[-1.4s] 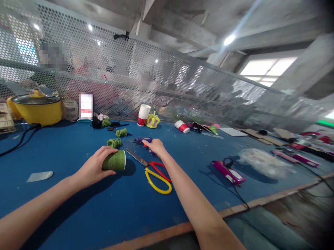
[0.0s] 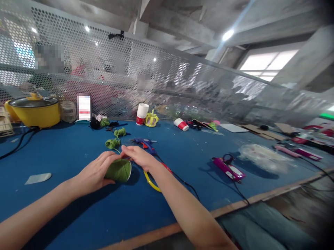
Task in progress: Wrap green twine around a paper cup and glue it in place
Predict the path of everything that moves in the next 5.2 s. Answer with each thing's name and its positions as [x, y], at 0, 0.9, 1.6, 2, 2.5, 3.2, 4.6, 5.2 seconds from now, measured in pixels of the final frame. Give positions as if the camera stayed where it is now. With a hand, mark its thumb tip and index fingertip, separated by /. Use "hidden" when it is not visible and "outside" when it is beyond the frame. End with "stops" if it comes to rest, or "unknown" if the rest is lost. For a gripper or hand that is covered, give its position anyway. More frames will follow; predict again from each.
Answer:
paper cup wrapped in green twine: [120, 171] [119, 171] [117, 170] [115, 172] [115, 172] [112, 165] [115, 168] [115, 166]
left hand: [112, 178]/[121, 158] [116, 180]/[120, 166] [115, 177]/[118, 160] [116, 176]/[117, 160] [114, 179]/[118, 161] [112, 171]/[114, 154] [116, 176]/[117, 157] [117, 176]/[116, 156]

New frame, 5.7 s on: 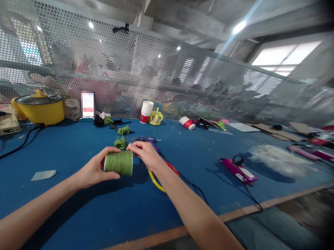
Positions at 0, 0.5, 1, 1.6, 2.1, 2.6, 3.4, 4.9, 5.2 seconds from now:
paper cup wrapped in green twine: [119, 163] [119, 163] [121, 162] [116, 165] [117, 172] [112, 153] [120, 175] [116, 169] [116, 168]
left hand: [120, 175]/[119, 153] [121, 174]/[120, 152] [118, 171]/[122, 155] [119, 177]/[125, 150] [117, 180]/[127, 161] [116, 163]/[114, 143] [118, 184]/[129, 167] [116, 177]/[126, 158] [115, 176]/[125, 157]
right hand: [127, 146]/[127, 150] [126, 147]/[128, 151] [127, 147]/[130, 148] [120, 161]/[120, 147] [117, 168]/[119, 149] [132, 139]/[129, 150] [123, 141]/[119, 151] [148, 146]/[150, 147] [154, 147]/[154, 143]

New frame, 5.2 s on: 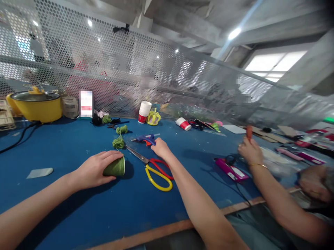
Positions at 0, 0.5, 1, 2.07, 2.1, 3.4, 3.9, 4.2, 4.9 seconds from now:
paper cup wrapped in green twine: [114, 167] [111, 159] [111, 159] [112, 158] [112, 158] [112, 155] stops
blue hot glue gun: [148, 140] [147, 142] [143, 151] stops
left hand: [113, 174]/[123, 156] [112, 167]/[118, 149] [111, 166]/[117, 149] [111, 165]/[118, 148] [111, 165]/[118, 148] [112, 162]/[117, 146] stops
right hand: [151, 147]/[152, 142] [142, 152]/[140, 154] [136, 159]/[140, 165] stops

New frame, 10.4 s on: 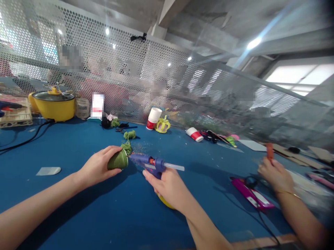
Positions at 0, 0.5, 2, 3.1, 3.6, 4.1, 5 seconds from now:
paper cup wrapped in green twine: [118, 160] [118, 163] [116, 157] [125, 176] [126, 179] [124, 178] [125, 184]
blue hot glue gun: [151, 164] [152, 164] [165, 137] [168, 155] stops
left hand: [120, 168]/[124, 150] [118, 169]/[126, 152] [120, 164]/[118, 148] [120, 182]/[135, 170] [120, 181]/[136, 177] [125, 188]/[132, 167] [125, 197]/[134, 173]
right hand: [146, 170]/[147, 178] [146, 169]/[146, 177] [160, 141]/[160, 148] [137, 151]/[132, 162] [129, 167]/[132, 167] [138, 152]/[141, 154] [138, 151]/[139, 152]

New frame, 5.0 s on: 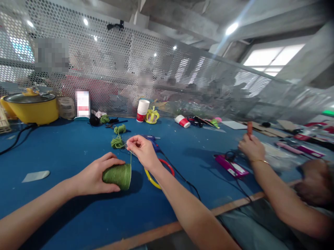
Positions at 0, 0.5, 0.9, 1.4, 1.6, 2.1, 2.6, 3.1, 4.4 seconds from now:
paper cup wrapped in green twine: [117, 176] [117, 173] [116, 170] [116, 169] [116, 168] [116, 168] [113, 158] [111, 156] [118, 173]
left hand: [119, 187]/[125, 164] [119, 184]/[125, 161] [118, 180]/[124, 158] [118, 177]/[123, 156] [118, 177]/[123, 156] [118, 177]/[123, 156] [116, 168]/[118, 148] [116, 162]/[113, 147] [119, 182]/[117, 156]
right hand: [127, 143]/[128, 144] [125, 146]/[126, 147] [123, 149]/[125, 150] [121, 150]/[124, 151] [120, 151]/[123, 151] [119, 151]/[122, 152] [123, 150]/[124, 158] [119, 162]/[121, 161] [119, 157]/[119, 157]

